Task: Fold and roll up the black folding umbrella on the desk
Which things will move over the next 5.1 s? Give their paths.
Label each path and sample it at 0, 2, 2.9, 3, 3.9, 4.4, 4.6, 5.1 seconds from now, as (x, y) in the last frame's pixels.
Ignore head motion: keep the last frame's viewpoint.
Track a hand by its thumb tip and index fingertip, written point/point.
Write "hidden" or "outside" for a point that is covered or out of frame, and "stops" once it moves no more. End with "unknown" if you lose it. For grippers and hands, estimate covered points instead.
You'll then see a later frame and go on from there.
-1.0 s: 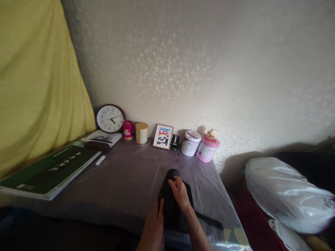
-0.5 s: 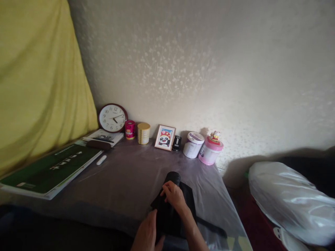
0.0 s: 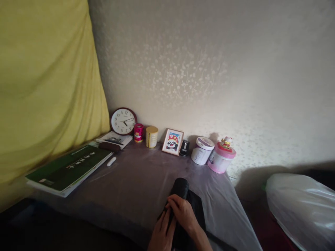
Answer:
left hand: (165, 242)/(175, 214) (161, 249)/(171, 213) (156, 225)/(166, 210) (157, 224)/(168, 209) outside/(166, 216) (162, 250)/(169, 215) stops
right hand: (171, 199)/(166, 202) (193, 197)/(189, 195) (172, 194)/(171, 197) (172, 195)/(170, 198) (173, 193)/(167, 192) (187, 182)/(185, 179) (200, 196)/(198, 193) (194, 208)/(194, 205)

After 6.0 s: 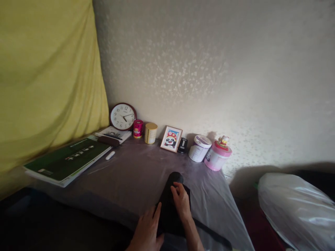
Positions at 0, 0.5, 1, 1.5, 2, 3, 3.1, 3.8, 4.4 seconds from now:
black folding umbrella: (169, 203) (167, 203) (169, 200) (167, 201) (168, 200) (167, 199) (167, 199) (167, 199) (162, 200)
left hand: (158, 235)/(160, 204) (156, 233)/(157, 205) (151, 228)/(163, 203) (150, 232)/(159, 201) (150, 229)/(158, 198) (152, 225)/(156, 197) (152, 226)/(156, 197) (152, 229)/(155, 198) (150, 227)/(154, 201)
right hand: (173, 186)/(173, 184) (167, 191)/(163, 189) (165, 190)/(160, 189) (168, 181)/(162, 180) (185, 190)/(182, 186) (191, 198)/(190, 195) (190, 198)/(189, 196) (180, 184)/(178, 183) (163, 183)/(160, 184)

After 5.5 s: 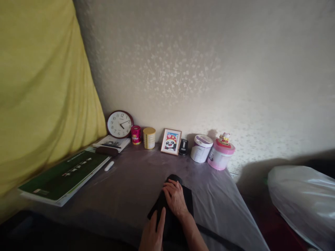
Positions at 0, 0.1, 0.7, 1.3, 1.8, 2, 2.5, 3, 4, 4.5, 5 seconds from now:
left hand: (152, 239)/(163, 210) (154, 234)/(166, 212) (159, 239)/(170, 214) (161, 249)/(173, 208) (155, 246)/(165, 207) (155, 246)/(162, 207) (156, 245)/(159, 206) (155, 241)/(159, 206) (154, 242)/(157, 207) (154, 240)/(152, 204) (156, 240)/(158, 206)
right hand: (166, 190)/(161, 192) (169, 187)/(164, 186) (175, 189)/(170, 186) (179, 186)/(173, 184) (171, 185)/(165, 184) (166, 184)/(161, 185) (172, 175)/(169, 174) (191, 199)/(189, 198) (164, 191)/(164, 189) (162, 194)/(158, 201) (161, 196)/(158, 202)

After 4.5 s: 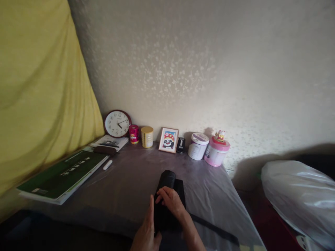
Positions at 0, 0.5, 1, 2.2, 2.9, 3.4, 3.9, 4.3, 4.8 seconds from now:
left hand: (153, 232)/(150, 199) (155, 232)/(157, 201) (154, 233)/(156, 205) (155, 230)/(156, 202) (154, 230)/(155, 204) (157, 229)/(154, 198) (153, 228)/(155, 204) (151, 226)/(154, 204) (150, 232)/(153, 204)
right hand: (160, 190)/(157, 196) (160, 191)/(156, 197) (159, 191)/(153, 191) (178, 192)/(180, 187) (161, 198)/(160, 194) (159, 206)/(155, 209) (163, 208)/(158, 210) (164, 191)/(167, 181) (159, 180)/(156, 176)

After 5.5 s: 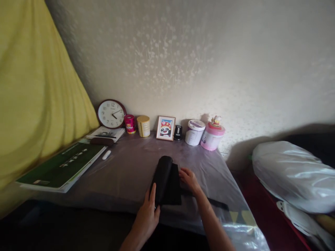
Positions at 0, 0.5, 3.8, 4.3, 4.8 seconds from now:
black folding umbrella: (162, 181) (165, 180) (173, 198) (178, 200) (183, 201)
left hand: (156, 204)/(154, 183) (155, 207)/(157, 185) (181, 250)/(176, 215) outside/(173, 210) outside/(173, 206)
right hand: (181, 171)/(179, 169) (177, 172)/(174, 168) (180, 187)/(183, 175) (184, 190)/(187, 178) unknown

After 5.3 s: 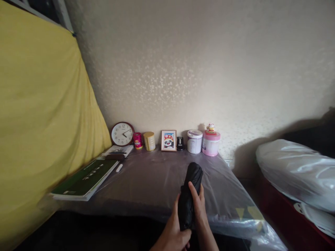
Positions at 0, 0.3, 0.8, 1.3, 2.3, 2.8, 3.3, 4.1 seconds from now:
black folding umbrella: (189, 194) (190, 193) (191, 191) (190, 192) (183, 188) (181, 189) (181, 189) (180, 193)
left hand: (189, 232)/(180, 197) (186, 234)/(181, 197) (182, 230)/(181, 193) (181, 229)/(182, 193) (175, 211)/(175, 186) (172, 212)/(173, 186) (172, 214)/(178, 191) (170, 220)/(173, 193)
right hand: (191, 183)/(195, 179) (190, 183)/(196, 179) (191, 182)/(195, 180) (191, 182)/(192, 182) (184, 184)/(189, 181) (180, 186)/(180, 186) (181, 185)/(182, 186) (182, 175)/(180, 176)

